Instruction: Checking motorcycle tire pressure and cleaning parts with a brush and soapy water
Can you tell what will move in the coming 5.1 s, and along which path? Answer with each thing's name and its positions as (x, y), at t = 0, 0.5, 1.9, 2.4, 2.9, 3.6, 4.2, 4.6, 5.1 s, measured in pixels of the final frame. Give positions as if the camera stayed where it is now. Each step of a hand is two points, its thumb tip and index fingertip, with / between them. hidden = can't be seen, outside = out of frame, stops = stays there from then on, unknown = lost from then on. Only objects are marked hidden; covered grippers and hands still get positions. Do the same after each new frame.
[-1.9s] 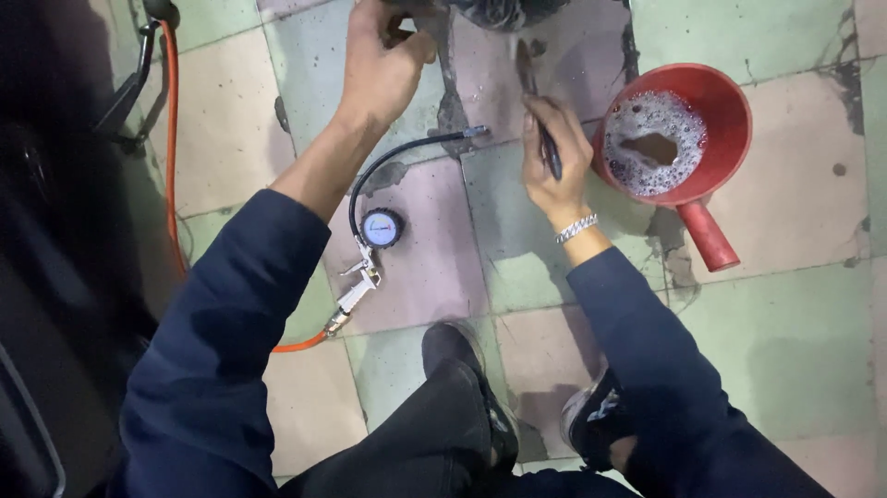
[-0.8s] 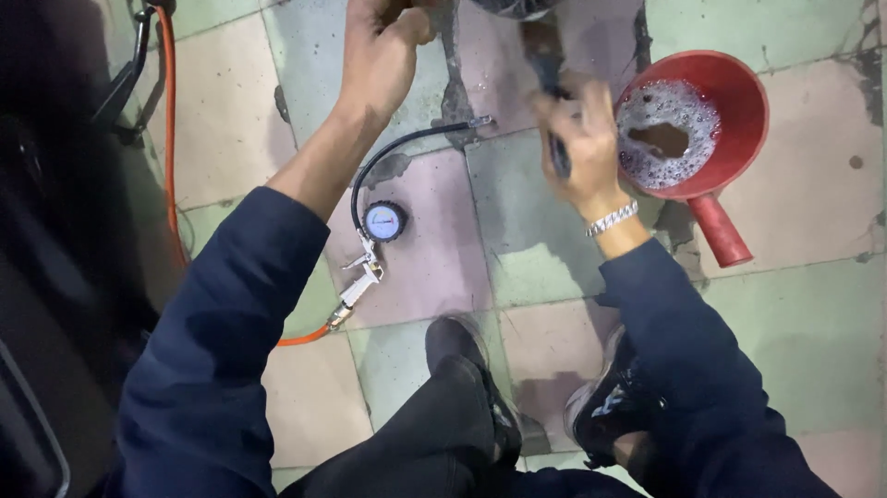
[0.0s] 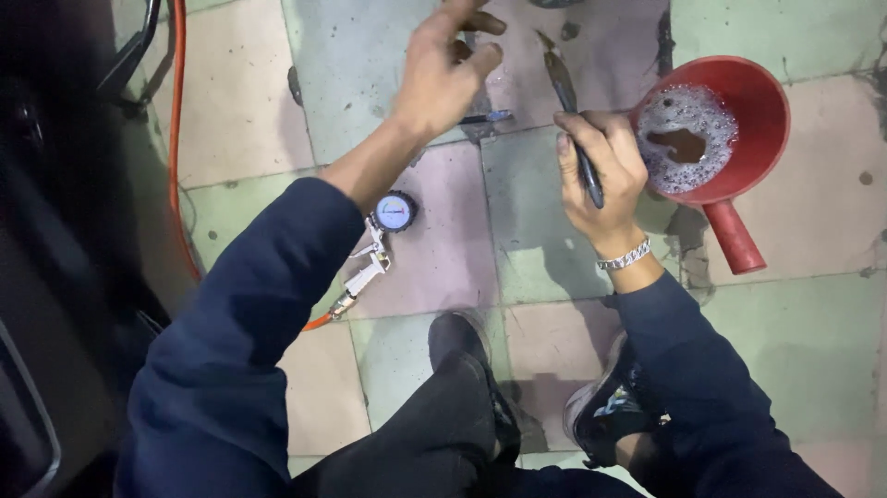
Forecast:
black-handled paintbrush: (570, 108) (550, 99) (714, 140) (706, 144) (742, 129) (714, 9) (559, 97) (552, 64) (520, 91)
right hand: (562, 135)/(557, 116) (545, 119)/(538, 102) (720, 132)/(721, 127) (712, 135)/(714, 129) (751, 117)/(753, 115) (746, 6)/(727, 10) (570, 118)/(562, 99) (554, 112)/(544, 87) (508, 150)/(512, 115)

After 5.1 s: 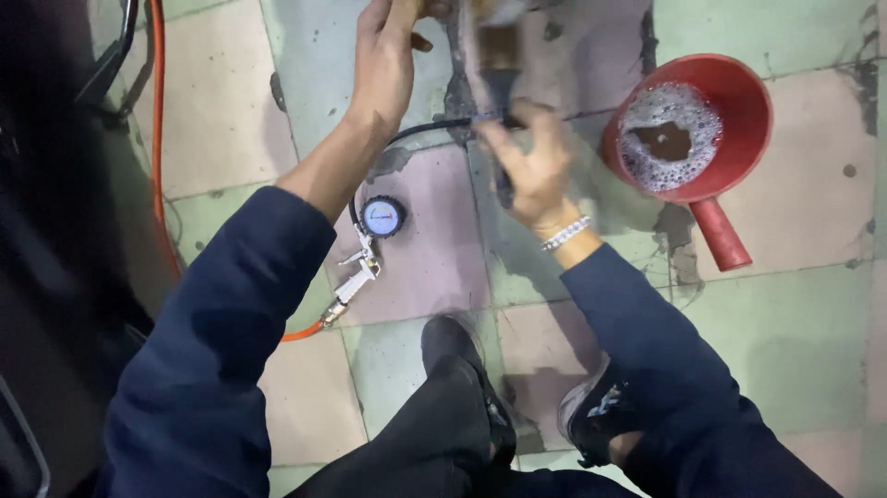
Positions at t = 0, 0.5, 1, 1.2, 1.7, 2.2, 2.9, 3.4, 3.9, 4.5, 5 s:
black-handled paintbrush: (500, 97) (589, 90) (665, 63) (549, 111) (619, 100) (699, 118) (675, 133) (764, 23) (664, 32) (545, 84) (486, 76)
motorcycle wheel with black tire: (521, 4) (527, 2) (516, 3) outside (525, 8) outside outside outside outside outside outside
left hand: outside outside outside outside/(457, 2) (475, 10)/outside outside (444, 66)/outside (463, 40)/outside (430, 28)/outside (437, 17)/outside (434, 21)/outside
right hand: (491, 156)/(494, 121) (578, 117)/(571, 101) (642, 86)/(629, 71) (543, 130)/(557, 106) (601, 119)/(597, 102) (727, 104)/(720, 101) (677, 131)/(677, 123) (802, 20)/(755, 11) (680, 36)/(674, 31) (552, 105)/(544, 81) (485, 100)/(476, 85)

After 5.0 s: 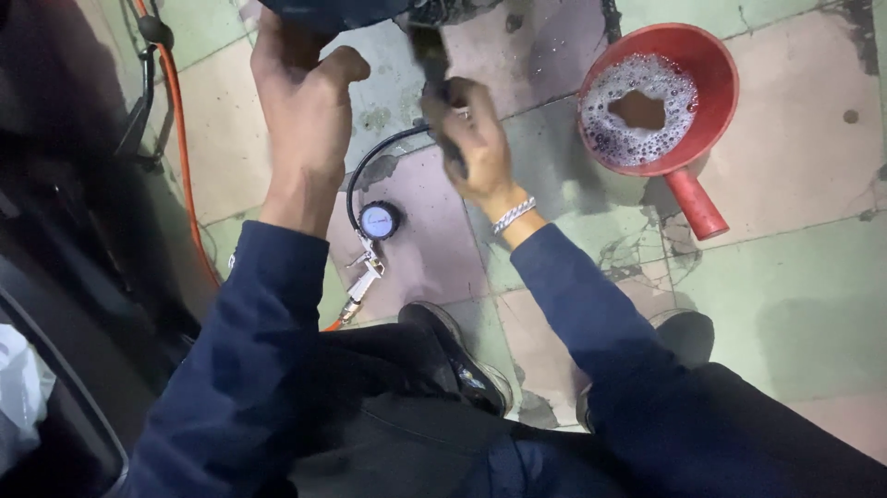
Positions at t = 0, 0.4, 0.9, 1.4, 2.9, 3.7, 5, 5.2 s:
black-handled paintbrush: (439, 91) (483, 99) (645, 80) (653, 102) (557, 63) (450, 110) (638, 113) (638, 114)
left hand: (362, 65)/(335, 7) (409, 80)/(395, 25) (425, 85)/(406, 10) (427, 88)/(412, 3) (348, 64)/outside (343, 64)/(302, 11) (369, 84)/outside (374, 76)/outside
right hand: (444, 112)/(430, 102) (479, 120)/(468, 109) (650, 75)/(645, 63) (666, 97)/(658, 90) (578, 60)/(593, 54) (441, 137)/(433, 122) (637, 108)/(634, 101) (644, 100)/(640, 107)

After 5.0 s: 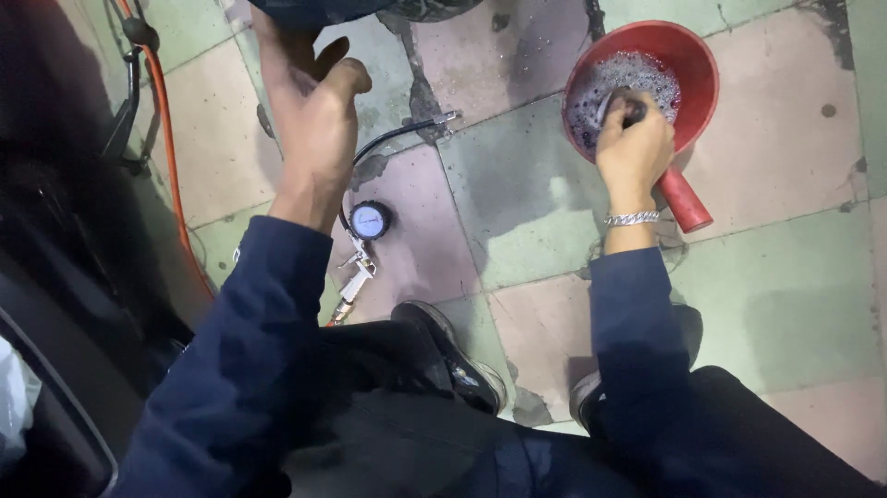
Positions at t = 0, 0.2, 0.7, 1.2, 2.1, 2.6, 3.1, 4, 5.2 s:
black-handled paintbrush: (624, 109) (623, 111) (608, 52) (566, 33) (446, 94) (493, 93) (547, 84) (460, 105) (568, 62)
left hand: (357, 81)/outside (361, 74)/outside (362, 75)/outside (365, 76)/outside (363, 75)/outside (404, 75)/(389, 10) (358, 77)/outside (351, 71)/outside (394, 81)/(354, 1)
right hand: (622, 104)/(619, 98) (629, 97)/(626, 103) (640, 35)/(616, 35) (582, 40)/(578, 23) (441, 120)/(432, 108) (486, 126)/(477, 111) (562, 98)/(556, 71) (456, 122)/(446, 107) (584, 69)/(579, 56)

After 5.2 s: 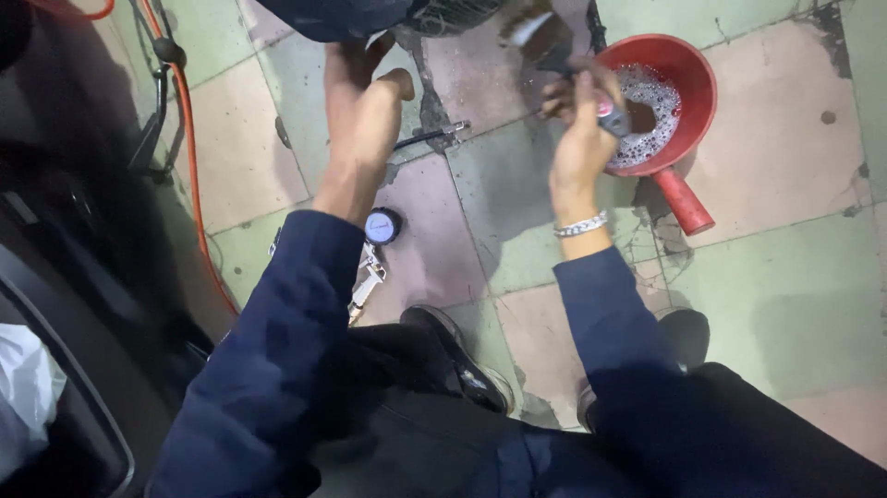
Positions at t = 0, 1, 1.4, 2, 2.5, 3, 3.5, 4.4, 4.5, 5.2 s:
black-handled paintbrush: (568, 69) (633, 117) (638, 110) (629, 24) (555, 37) (491, 97) (472, 95) (618, 96) (631, 97) (625, 107)
left hand: (404, 88)/(368, 14) (370, 77)/(330, 6) (371, 75)/(331, 20) (372, 78)/(334, 11) (373, 78)/(328, 1) (376, 82)/(332, 13) (373, 82)/(334, 8) (386, 92)/(371, 28) (371, 85)/(349, 27) (370, 84)/(356, 24)
right hand: (583, 76)/(579, 63) (638, 106)/(646, 118) (654, 99)/(653, 99) (657, 12)/(648, 15) (558, 42)/(559, 35) (489, 114)/(485, 102) (468, 118)/(457, 105) (624, 83)/(612, 85) (643, 83)/(633, 88) (635, 94)/(633, 98)

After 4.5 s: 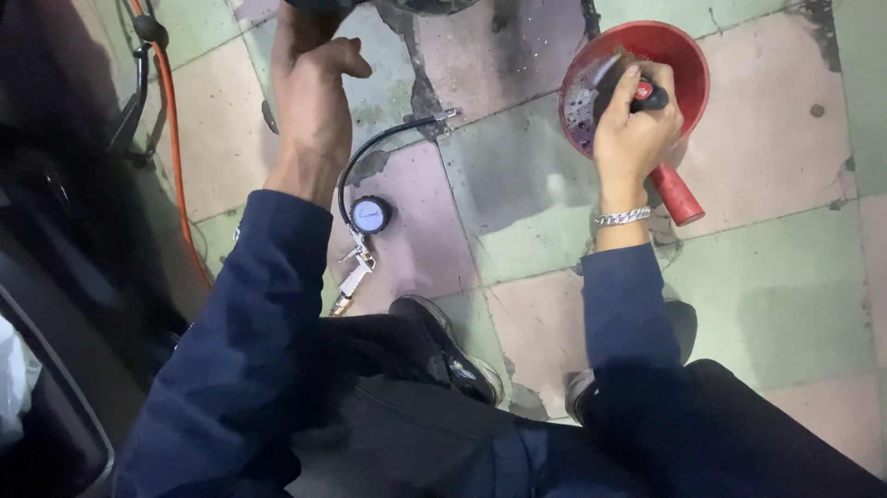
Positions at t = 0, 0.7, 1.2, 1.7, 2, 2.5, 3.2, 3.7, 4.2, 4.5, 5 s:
black-handled paintbrush: (626, 86) (620, 97) (635, 87) outside (544, 36) (493, 83) (420, 92) (524, 84) (609, 102) (613, 107) (638, 91)
left hand: (362, 66)/(339, 4) (362, 64)/(347, 1) (366, 62)/outside (371, 69)/outside (372, 64)/outside (373, 71)/(356, 2) (372, 70)/(355, 9) (402, 74)/(388, 5) (353, 51)/outside (341, 44)/(302, 19) (352, 48)/(322, 3)
right hand: (640, 71)/(629, 77) (630, 83)/(628, 88) (645, 77)/(642, 76) outside (555, 29)/(554, 19) (487, 88)/(484, 76) (415, 106)/(413, 92) (527, 92)/(518, 81) (611, 101)/(607, 93) (612, 103)/(615, 95) (655, 73)/(652, 73)

